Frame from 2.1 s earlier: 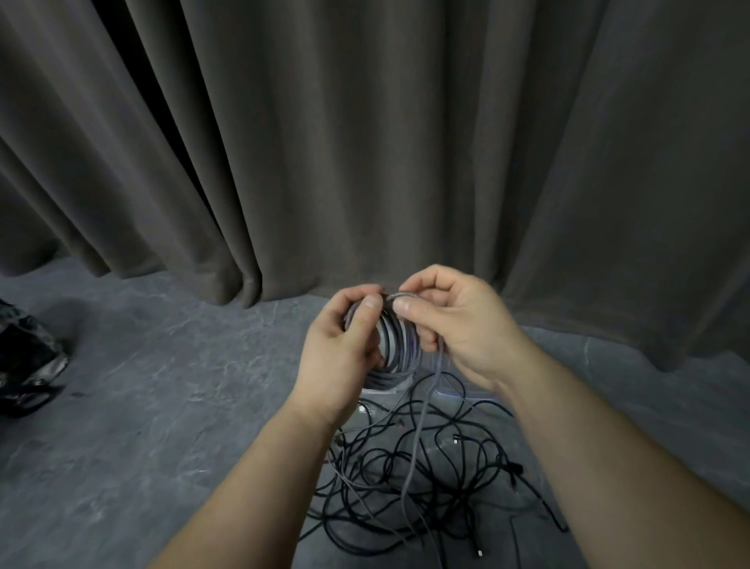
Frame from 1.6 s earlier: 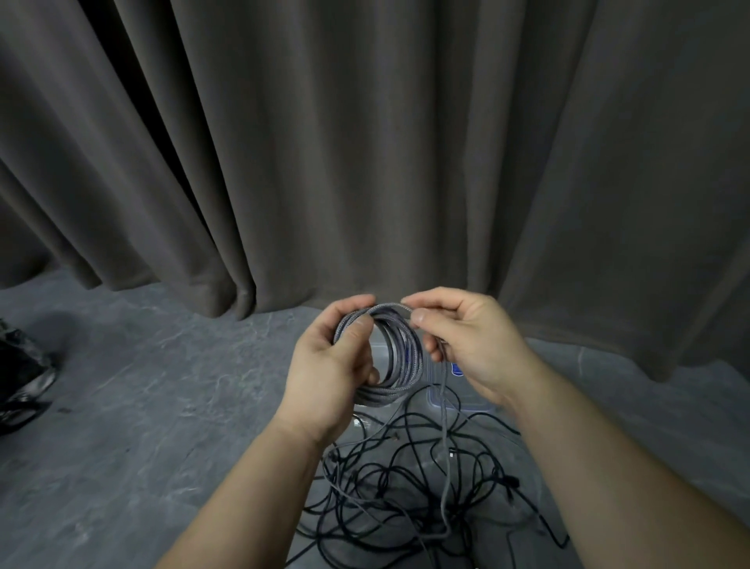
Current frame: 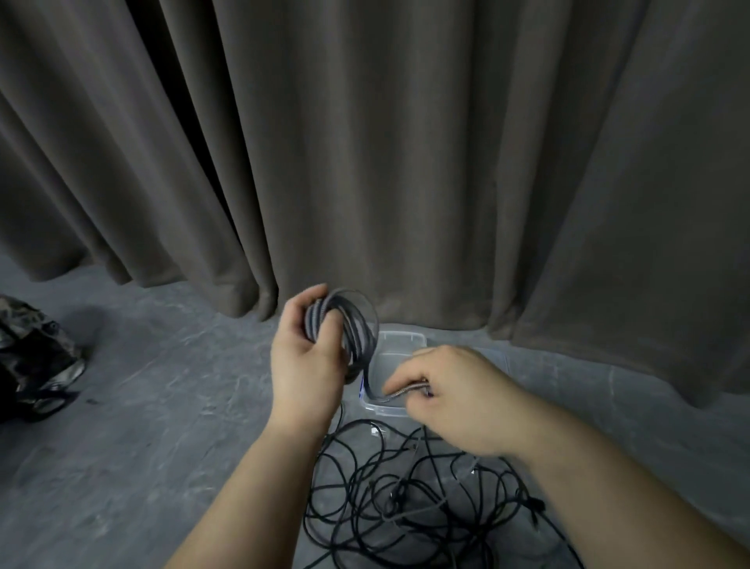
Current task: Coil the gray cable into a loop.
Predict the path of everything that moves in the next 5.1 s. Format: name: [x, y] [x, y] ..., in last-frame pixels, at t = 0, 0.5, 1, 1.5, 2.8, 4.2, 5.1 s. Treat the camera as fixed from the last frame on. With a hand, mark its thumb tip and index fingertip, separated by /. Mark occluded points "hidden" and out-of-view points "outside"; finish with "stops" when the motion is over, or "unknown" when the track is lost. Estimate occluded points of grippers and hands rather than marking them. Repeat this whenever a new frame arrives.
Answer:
gray braided cable: [347, 334] [421, 381] [438, 376] [412, 359] [414, 350] [363, 342] [427, 372]
left hand: [336, 307]/[331, 287] [391, 318]/[408, 313] [434, 347]/[430, 317] [387, 325]/[395, 301] [397, 313]/[393, 285] [352, 305]/[355, 288] [383, 310]/[410, 307]
right hand: [405, 388]/[375, 392] [408, 346]/[409, 336] [438, 317]/[443, 315] [383, 433]/[416, 286] [386, 413]/[412, 288] [394, 381]/[380, 391] [429, 324]/[430, 321]

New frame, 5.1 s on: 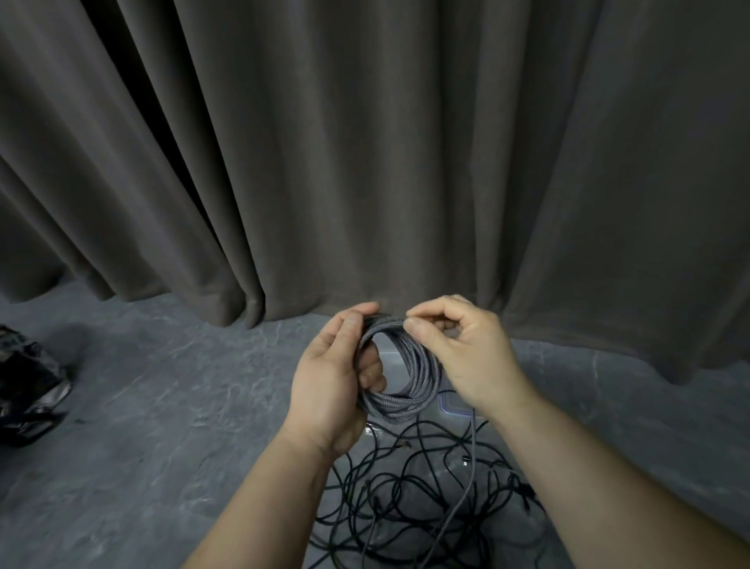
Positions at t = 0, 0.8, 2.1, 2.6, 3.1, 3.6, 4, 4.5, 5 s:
gray braided cable: [403, 371] [390, 358] [389, 344] [295, 331] [384, 367] [411, 381] [370, 344] [373, 339] [365, 333]
left hand: [358, 314]/[384, 309] [365, 316]/[367, 297] [350, 305]/[360, 287] [246, 305]/[249, 289] [361, 318]/[371, 305] [380, 320]/[397, 310] [339, 307]/[339, 291] [367, 323]/[349, 289] [341, 330]/[332, 284]
right hand: [404, 324]/[404, 321] [366, 442]/[391, 280] [352, 410]/[382, 283] [439, 350]/[432, 353] [381, 345]/[380, 340] [389, 327]/[444, 349] [405, 321]/[434, 355] [392, 328]/[395, 317] [398, 332]/[396, 294]

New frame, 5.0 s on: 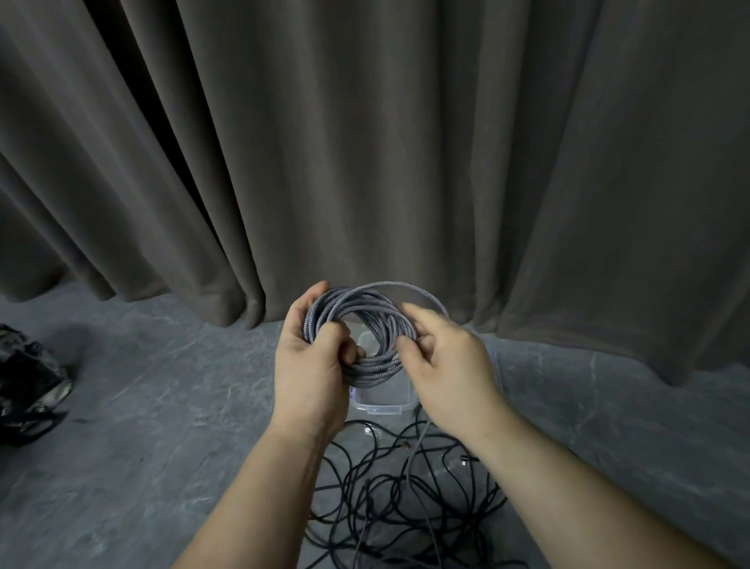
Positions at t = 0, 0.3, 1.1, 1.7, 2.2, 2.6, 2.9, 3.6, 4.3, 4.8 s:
gray braided cable: [366, 333] [361, 341] [398, 352] [398, 356] [393, 356] [290, 334] [334, 342] [404, 375] [402, 363] [399, 359]
left hand: [342, 330]/[334, 285] [341, 329]/[337, 287] [383, 322]/[387, 290] [379, 307]/[387, 288] [371, 313]/[378, 298] [242, 309]/[237, 293] [323, 310]/[321, 295] [359, 315]/[390, 317] [362, 311]/[384, 303] [373, 307]/[383, 294]
right hand: [398, 332]/[397, 295] [392, 336]/[401, 316] [403, 316]/[407, 295] [404, 312]/[398, 297] [398, 312]/[389, 298] [444, 356]/[442, 353] [384, 401]/[363, 400] [397, 342]/[398, 341] [416, 305]/[394, 308] [406, 301]/[398, 310]

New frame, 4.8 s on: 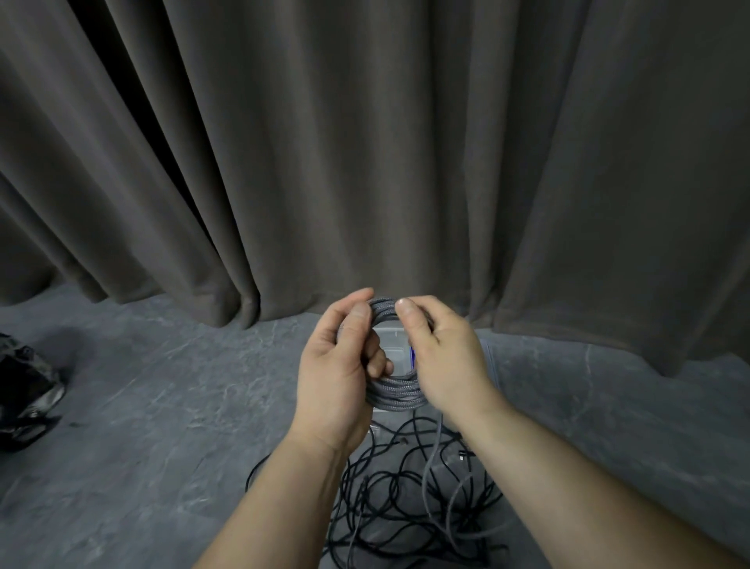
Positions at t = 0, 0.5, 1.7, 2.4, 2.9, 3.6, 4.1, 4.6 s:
gray braided cable: [394, 357] [378, 349] [312, 333] [384, 375] [393, 361] [365, 343] [342, 341] [401, 354]
left hand: [366, 305]/[377, 291] [341, 304]/[349, 291] [264, 302]/[264, 291] [363, 317]/[373, 316] [353, 307]/[366, 310] [318, 297]/[325, 291] [300, 296]/[307, 296] [350, 302]/[363, 297]
right hand: [400, 298]/[392, 307] [362, 436]/[376, 281] [432, 362]/[420, 345] [364, 361]/[371, 350] [399, 328]/[403, 315] [406, 303]/[393, 324] [457, 317]/[414, 319] [416, 309]/[424, 329]

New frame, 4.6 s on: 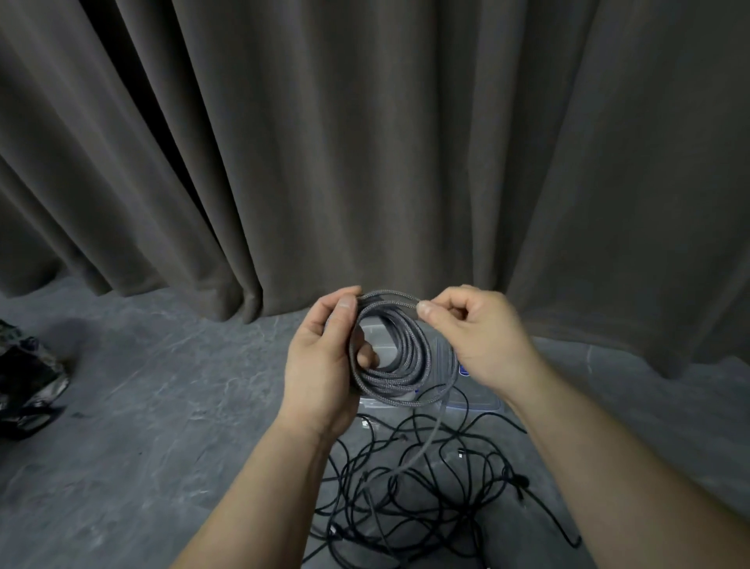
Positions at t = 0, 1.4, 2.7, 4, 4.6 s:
gray braided cable: [401, 350] [356, 333] [387, 347] [392, 348] [393, 346]
left hand: [352, 297]/[364, 292] [326, 300]/[317, 287] [364, 323]/[366, 296] [369, 311]/[362, 292] [390, 304]/[388, 286]
right hand: [416, 305]/[425, 325] [416, 314]/[395, 330] [409, 303]/[400, 295] [436, 276]/[414, 266] [425, 280]/[402, 316]

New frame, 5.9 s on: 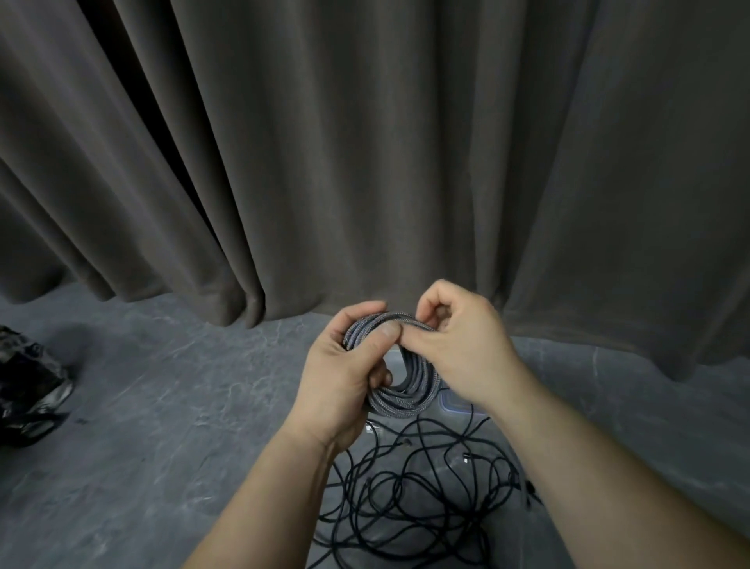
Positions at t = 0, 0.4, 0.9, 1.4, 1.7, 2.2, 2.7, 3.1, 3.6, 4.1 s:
gray braided cable: [404, 368] [414, 368] [392, 351] [396, 350] [396, 352] [292, 329] [361, 357] [388, 392] [414, 386] [411, 376]
left hand: [394, 331]/[389, 308] [399, 333]/[403, 313] [344, 301]/[367, 294] [402, 311]/[392, 292] [388, 316]/[387, 288] [244, 305]/[238, 293] [327, 302]/[347, 300] [365, 326]/[395, 330] [402, 341]/[413, 329] [385, 319]/[403, 318]
right hand: [385, 325]/[415, 323] [402, 310]/[406, 308] [409, 307]/[386, 303] [426, 287]/[397, 296] [418, 287]/[392, 316] [424, 373]/[407, 371] [355, 368]/[357, 364] [367, 373]/[367, 363] [392, 327]/[417, 324] [409, 308]/[406, 317]

